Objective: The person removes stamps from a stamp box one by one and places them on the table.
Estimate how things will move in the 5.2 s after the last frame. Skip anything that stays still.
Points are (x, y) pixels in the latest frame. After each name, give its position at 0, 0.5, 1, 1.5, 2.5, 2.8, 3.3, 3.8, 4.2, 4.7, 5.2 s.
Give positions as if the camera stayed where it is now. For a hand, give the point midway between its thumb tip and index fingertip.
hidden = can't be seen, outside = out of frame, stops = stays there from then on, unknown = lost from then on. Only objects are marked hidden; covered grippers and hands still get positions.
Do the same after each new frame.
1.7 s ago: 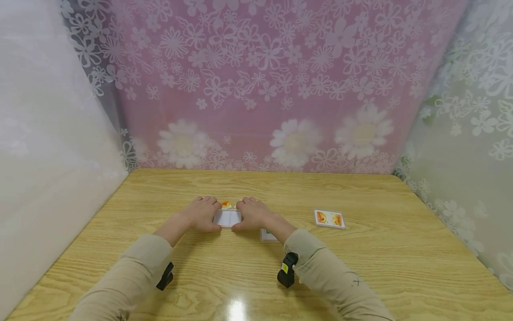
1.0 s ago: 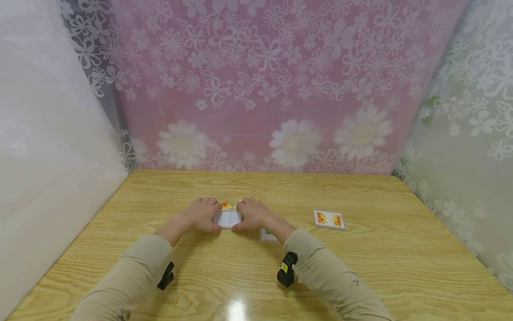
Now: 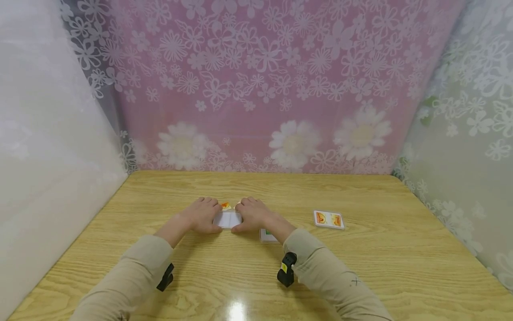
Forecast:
left hand: (228, 219) (228, 220) (229, 220) (230, 217) (247, 210) (254, 216) (265, 225) (270, 232) stops
right hand: (240, 220) (241, 220) (240, 220) (241, 218) (271, 215) (277, 218) (285, 224) (286, 230) stops

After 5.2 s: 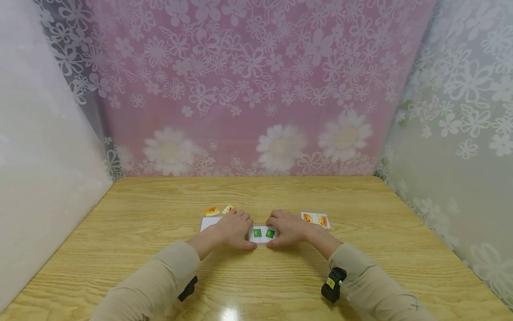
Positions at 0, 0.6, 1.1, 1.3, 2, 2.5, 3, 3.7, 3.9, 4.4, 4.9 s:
clear plastic box lid: (264, 234) (264, 233) (262, 233) (263, 233) (263, 233) (262, 233) (263, 234) (262, 233) (263, 233) (271, 228) (278, 229)
right hand: (271, 235) (270, 235) (269, 234) (269, 234) (269, 235) (269, 235) (269, 235) (269, 234) (271, 233) (282, 226) (288, 225)

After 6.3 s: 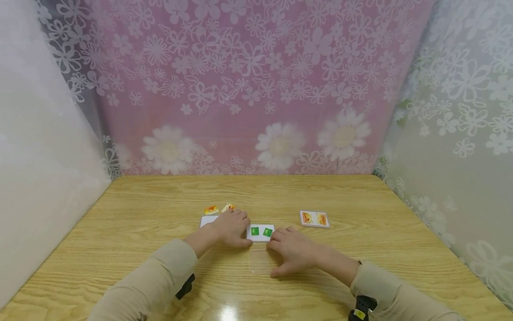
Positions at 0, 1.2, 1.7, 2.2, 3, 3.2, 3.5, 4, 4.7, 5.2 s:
right hand: (275, 262) (275, 232) (270, 224) (263, 224) (259, 230) (260, 230) (260, 228) (260, 227) stops

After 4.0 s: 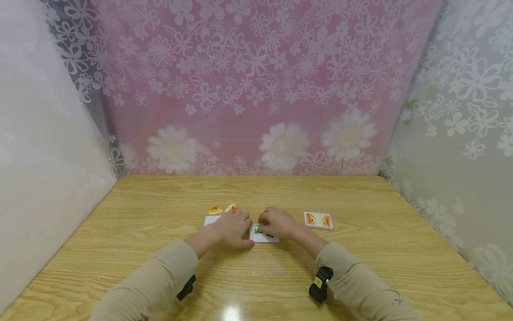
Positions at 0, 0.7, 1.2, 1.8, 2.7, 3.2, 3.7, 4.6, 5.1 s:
green postage stamp: (258, 228) (259, 228) (258, 228) (259, 227) (257, 209) (255, 213) stops
right hand: (264, 227) (266, 226) (266, 226) (269, 224) (267, 208) (264, 211) stops

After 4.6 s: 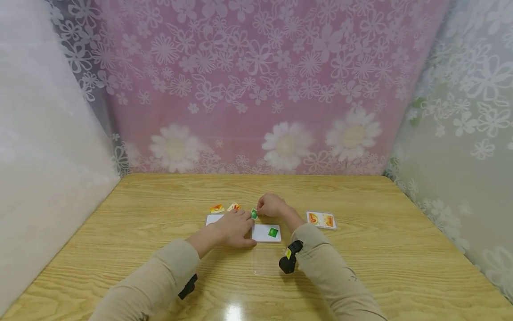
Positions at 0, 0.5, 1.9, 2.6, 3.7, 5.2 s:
green postage stamp: (273, 233) (273, 233) (273, 233) (273, 232) (273, 228) (275, 219)
right hand: (263, 213) (265, 212) (276, 226) (278, 231) (279, 226) (283, 215)

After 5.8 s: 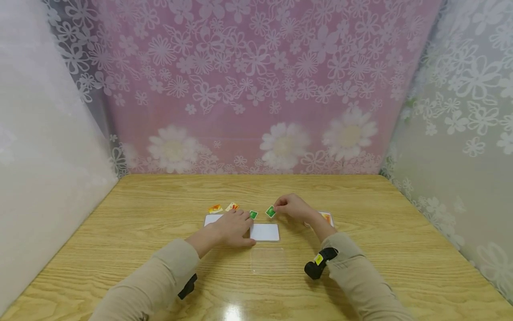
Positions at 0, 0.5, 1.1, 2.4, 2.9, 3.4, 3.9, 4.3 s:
left hand: (258, 234) (260, 230) (260, 230) (260, 231) (260, 229) (260, 222) (255, 212) (255, 224)
right hand: (279, 209) (276, 208) (275, 211) (276, 211) (276, 208) (281, 204) (289, 210) (290, 229)

